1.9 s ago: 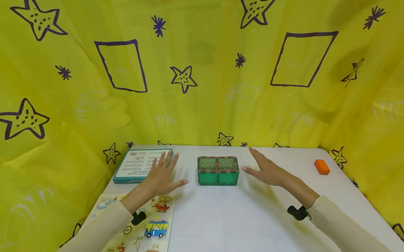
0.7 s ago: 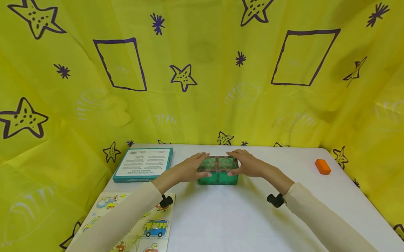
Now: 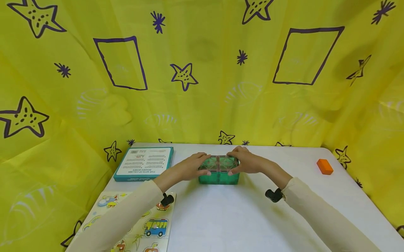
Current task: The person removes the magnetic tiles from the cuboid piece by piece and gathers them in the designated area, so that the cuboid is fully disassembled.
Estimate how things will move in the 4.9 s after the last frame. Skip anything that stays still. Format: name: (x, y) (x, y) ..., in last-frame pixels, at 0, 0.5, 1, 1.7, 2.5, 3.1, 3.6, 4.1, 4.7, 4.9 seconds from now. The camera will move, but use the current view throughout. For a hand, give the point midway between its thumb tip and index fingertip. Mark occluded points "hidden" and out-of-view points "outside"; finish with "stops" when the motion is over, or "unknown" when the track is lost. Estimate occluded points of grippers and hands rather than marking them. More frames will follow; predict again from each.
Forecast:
pink square magnetic tile: (229, 164) (229, 163) (231, 157) (269, 152) (284, 163) stops
right hand: (230, 165) (230, 164) (233, 158) (272, 153) (288, 164) (291, 166) (293, 167) unknown

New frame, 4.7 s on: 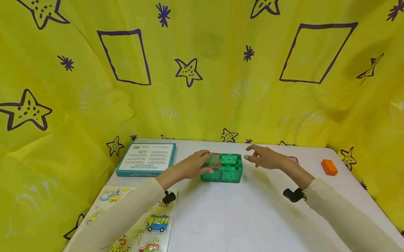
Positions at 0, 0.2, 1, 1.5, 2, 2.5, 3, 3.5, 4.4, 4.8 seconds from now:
green square magnetic tile: (241, 168) (241, 168) (244, 168) (246, 169) (248, 168) (263, 153) (266, 159) stops
right hand: (249, 156) (243, 157) (248, 164) (252, 170) (255, 167) (270, 154) (273, 160) (273, 162) (258, 158) (239, 166)

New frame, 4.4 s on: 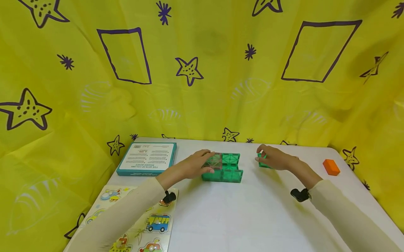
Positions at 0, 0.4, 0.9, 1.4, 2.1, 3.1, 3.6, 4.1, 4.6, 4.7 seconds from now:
green square magnetic tile: (232, 176) (232, 176) (232, 176) (232, 176) (236, 172) (252, 152) (249, 155) (247, 157) stops
right hand: (259, 158) (240, 166) (237, 173) (237, 176) (242, 169) (256, 146) (254, 149) (251, 150) (248, 154) (247, 155)

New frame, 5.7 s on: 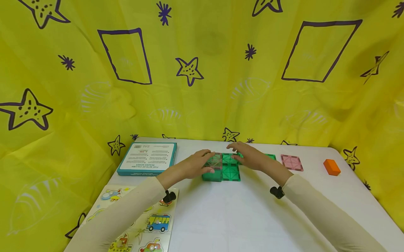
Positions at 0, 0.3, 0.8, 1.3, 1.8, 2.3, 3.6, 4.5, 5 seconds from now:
green square magnetic tile: (230, 159) (230, 159) (230, 159) (230, 158) (230, 157) (230, 149) (294, 172) (299, 182) (301, 187)
right hand: (232, 153) (232, 157) (233, 157) (233, 155) (233, 153) (235, 145) (303, 166) unknown

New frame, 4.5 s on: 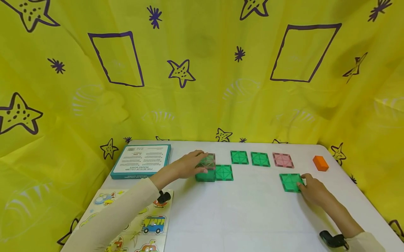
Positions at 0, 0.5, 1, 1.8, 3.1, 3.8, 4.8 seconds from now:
green square magnetic tile: (224, 172) (224, 172) (224, 172) (224, 172) (224, 174) (232, 179) (267, 178)

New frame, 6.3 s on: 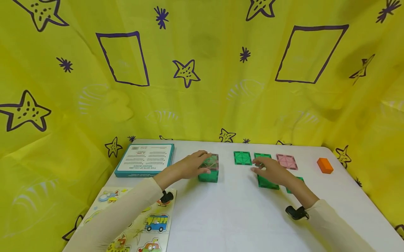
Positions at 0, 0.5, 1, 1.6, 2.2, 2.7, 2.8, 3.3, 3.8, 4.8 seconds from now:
pink square magnetic tile: (210, 162) (210, 162) (209, 162) (209, 162) (210, 162) (215, 163) (218, 162) (234, 161) (244, 173) (241, 175)
right hand: (254, 167) (220, 156) (213, 160) (213, 161) (215, 163) (221, 162) (223, 162) (239, 162) (248, 173) (246, 179)

